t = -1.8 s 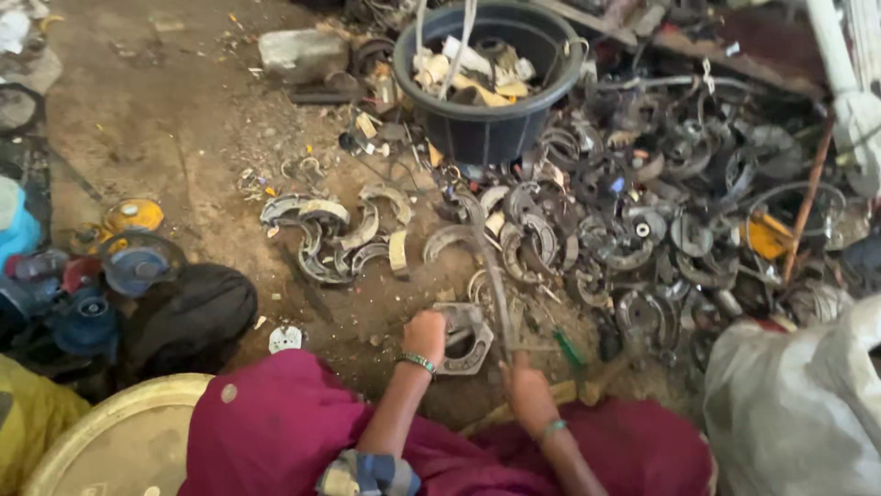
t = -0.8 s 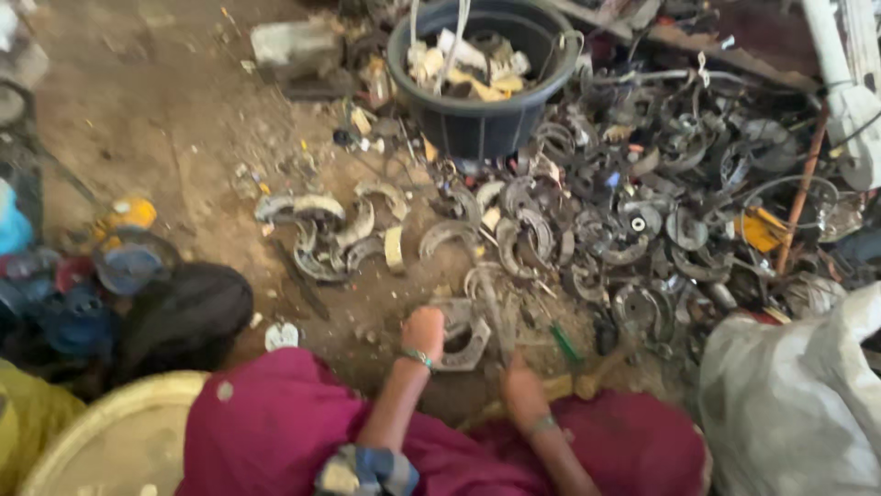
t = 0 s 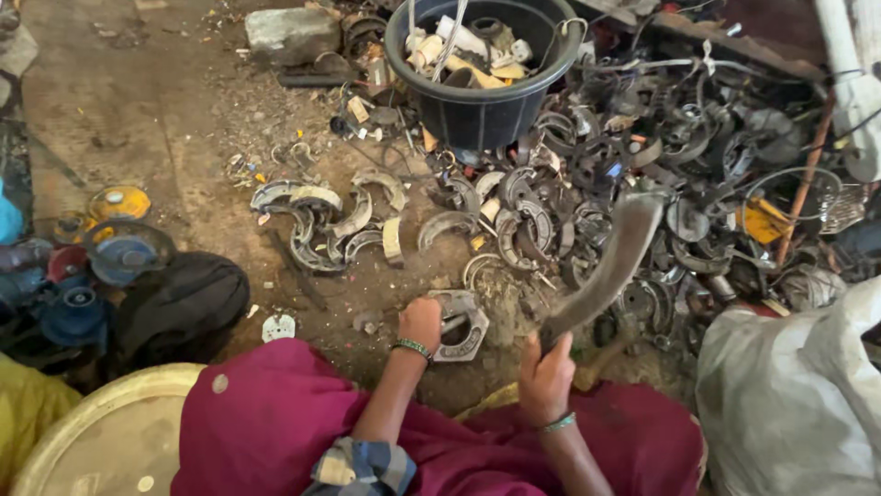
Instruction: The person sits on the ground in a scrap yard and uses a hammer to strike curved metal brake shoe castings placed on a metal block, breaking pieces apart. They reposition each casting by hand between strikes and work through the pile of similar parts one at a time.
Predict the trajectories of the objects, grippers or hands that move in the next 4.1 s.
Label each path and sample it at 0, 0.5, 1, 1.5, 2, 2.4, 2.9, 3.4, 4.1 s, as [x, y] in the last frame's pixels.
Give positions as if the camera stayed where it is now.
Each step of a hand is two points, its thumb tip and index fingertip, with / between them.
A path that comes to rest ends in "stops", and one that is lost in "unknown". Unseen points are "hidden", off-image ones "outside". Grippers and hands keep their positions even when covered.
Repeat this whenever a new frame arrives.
curved machete-like blade: [606, 280] [582, 294] [571, 263] [556, 260] [551, 253] [515, 282] [521, 286] [490, 303] [476, 306]
left hand: [432, 311]/[433, 316] [438, 313]/[437, 314] [437, 315]/[435, 314] [437, 311]/[437, 312] [437, 307]/[439, 310] [440, 308]/[439, 310] [433, 300]/[433, 302] [438, 308]/[438, 310] [442, 294]/[432, 284]
right hand: [524, 343]/[538, 341] [515, 347]/[528, 340] [517, 345]/[526, 345] [523, 351]/[535, 348] [525, 347]/[538, 342] [513, 351]/[529, 342] [515, 357]/[530, 355] [501, 364]/[516, 341] [480, 361]/[492, 358]

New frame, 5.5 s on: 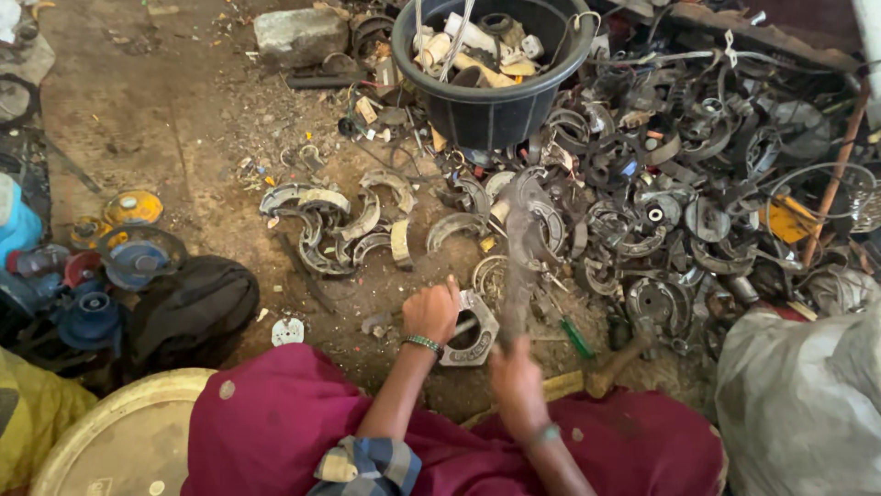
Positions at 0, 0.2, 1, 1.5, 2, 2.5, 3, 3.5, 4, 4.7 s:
curved machete-like blade: [519, 270] [491, 265] [501, 273] [501, 278] [513, 285] [518, 275] [517, 295] [516, 282] [499, 288] [496, 291]
small metal scrap piece: [458, 295] [460, 295] [466, 296] [467, 297] [463, 294] [461, 295] [475, 289] [461, 318] stops
left hand: [452, 279]/[444, 307] [458, 279]/[451, 304] [455, 277]/[448, 305] [452, 276]/[447, 304] [444, 273]/[438, 300] [445, 275]/[439, 305] [472, 298]/[456, 305] [466, 335]/[466, 334] stops
right hand: [497, 354]/[512, 352] [496, 345]/[513, 338] [500, 342]/[513, 331] [500, 347]/[520, 331] [506, 370]/[516, 360] [501, 362]/[514, 358] [499, 361]/[504, 361] [501, 353]/[515, 351] stops

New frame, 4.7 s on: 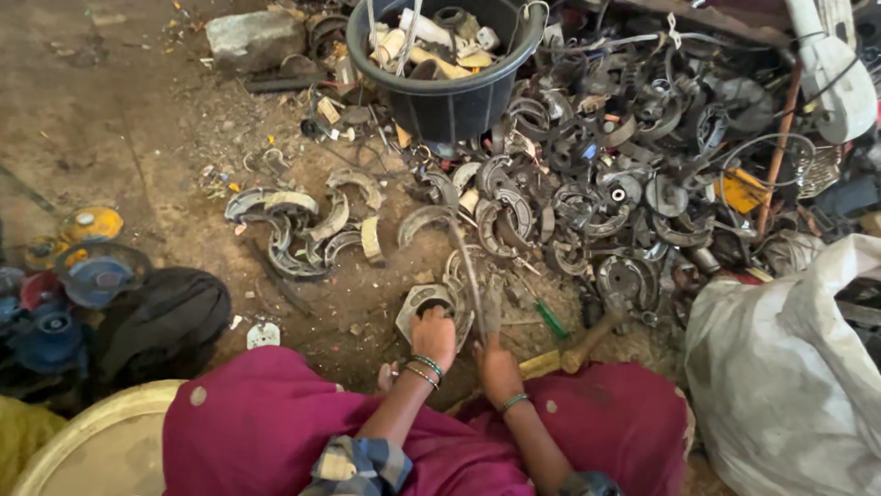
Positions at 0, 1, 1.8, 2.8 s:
curved machete-like blade: [472, 281] [451, 292] [484, 262] [493, 268]
small metal scrap piece: [440, 309] [422, 287] hidden hidden
left hand: [449, 330]/[448, 332] [422, 295]/[415, 288] [425, 295]/[420, 298] [431, 296]/[425, 297]

